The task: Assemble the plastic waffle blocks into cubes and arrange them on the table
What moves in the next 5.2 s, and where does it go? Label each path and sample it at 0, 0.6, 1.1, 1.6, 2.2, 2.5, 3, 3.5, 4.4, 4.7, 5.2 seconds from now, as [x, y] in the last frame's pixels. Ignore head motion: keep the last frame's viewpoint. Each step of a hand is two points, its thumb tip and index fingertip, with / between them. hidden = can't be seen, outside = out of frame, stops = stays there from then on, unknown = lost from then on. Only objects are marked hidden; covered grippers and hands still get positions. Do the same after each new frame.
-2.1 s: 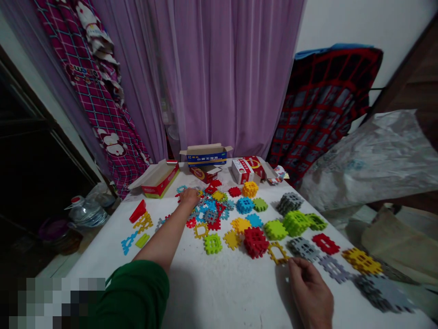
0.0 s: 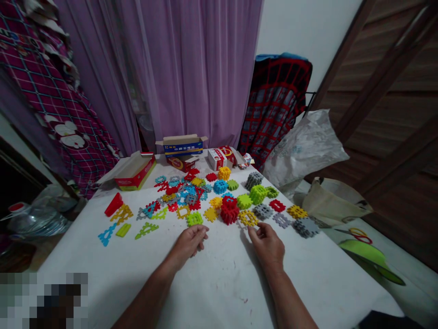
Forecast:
left hand: [209, 230]/[209, 232] [209, 232]/[208, 232] [209, 217]/[209, 215] [226, 195]/[223, 201] [228, 197]/[225, 198] [230, 199]/[226, 199] [231, 201]/[227, 201] [235, 222]/[224, 194] [230, 224]/[221, 196] stops

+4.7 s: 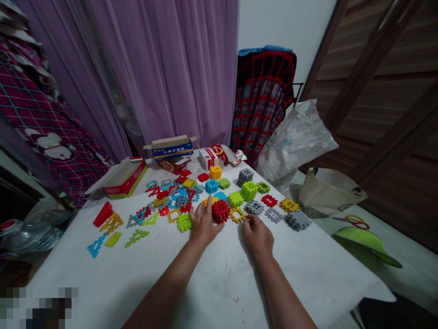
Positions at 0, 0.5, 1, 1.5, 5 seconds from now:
red waffle block cube: [220, 211] [221, 211] [221, 210] [215, 190] [237, 166]
left hand: [221, 223]/[210, 196] [221, 222]/[208, 195] [222, 221]/[206, 194] [218, 201]/[201, 177] [238, 176]/[229, 161]

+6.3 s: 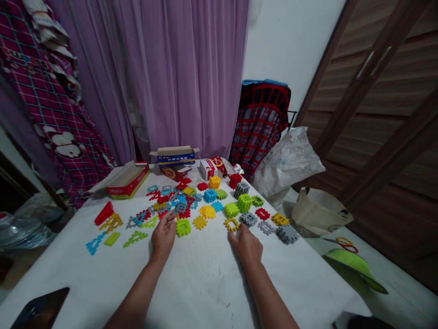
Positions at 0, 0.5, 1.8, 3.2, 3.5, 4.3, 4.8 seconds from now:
yellow slotted waffle piece: [160, 207] [160, 207] [162, 208] [198, 224] [200, 223] [218, 222] [219, 224]
right hand: [232, 232]/[239, 230] [220, 235]/[228, 232] [200, 241]/[203, 252] [201, 227]/[204, 227] [204, 226]/[208, 225] [218, 231]/[223, 227] [220, 231]/[226, 230]

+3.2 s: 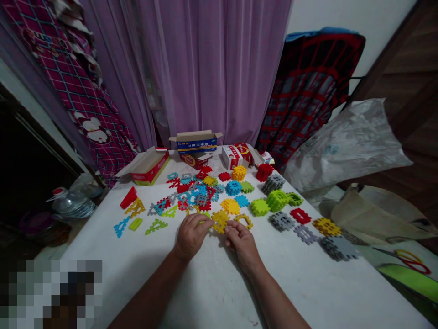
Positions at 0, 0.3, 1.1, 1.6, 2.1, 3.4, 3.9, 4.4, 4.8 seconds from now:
yellow slotted waffle piece: [220, 221] [222, 220] [242, 219] stops
gray slotted waffle piece: [201, 199] [201, 199] [201, 199] [201, 199] [201, 199] [201, 199] [201, 199] [190, 201] hidden
left hand: [208, 224]/[213, 222] [209, 222]/[210, 217] [211, 220]/[212, 220] [184, 209]/[187, 208] [182, 208]/[185, 209] [165, 211]/[163, 203] [185, 208]/[188, 200] [189, 207]/[192, 201] [178, 212]/[181, 206]
right hand: [224, 226]/[226, 224] [227, 225]/[231, 222] [242, 229]/[248, 226] [244, 229]/[251, 228] [244, 230]/[251, 228] [252, 228]/[254, 230] [252, 227]/[253, 229] stops

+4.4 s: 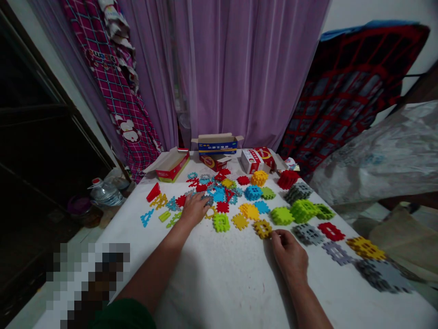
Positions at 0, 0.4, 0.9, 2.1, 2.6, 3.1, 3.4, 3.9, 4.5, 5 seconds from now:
yellow square frame piece: [210, 212] [210, 212] [209, 209] [249, 228] [244, 228] [266, 224] [264, 225] stops
gray slotted waffle piece: [209, 201] hidden hidden [193, 204] stops
left hand: [208, 206]/[211, 201] [198, 209]/[201, 204] [206, 213]/[206, 212] [244, 228]/[240, 227] [240, 221]/[238, 230] [232, 215]/[233, 220] [201, 199]/[204, 202] [198, 199]/[201, 202] [200, 206]/[202, 203] [205, 198]/[205, 199]
right hand: [274, 233]/[273, 235] [274, 233]/[274, 234] [274, 233]/[273, 235] [258, 231]/[256, 240] [245, 240]/[253, 234] [266, 235]/[271, 234] [267, 236]/[272, 235] [266, 236]/[270, 234] [268, 234]/[268, 237] [267, 233]/[266, 235]

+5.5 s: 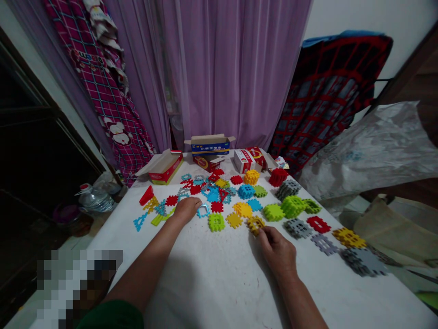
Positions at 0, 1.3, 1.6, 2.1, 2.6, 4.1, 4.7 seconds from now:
blue square frame piece: [203, 210] [230, 209] [233, 212] [230, 211] [246, 189] stops
left hand: [200, 203]/[201, 207] [228, 219]/[223, 207] [227, 210]/[222, 212] [225, 207]/[220, 210] [198, 197]/[198, 193] [179, 197]/[179, 194] [181, 199]/[181, 194]
right hand: [260, 230]/[259, 232] [238, 216]/[235, 211] [241, 214]/[242, 214] [232, 220]/[237, 214] [247, 195]/[253, 195] [208, 197]/[209, 195] [222, 194]/[220, 198]

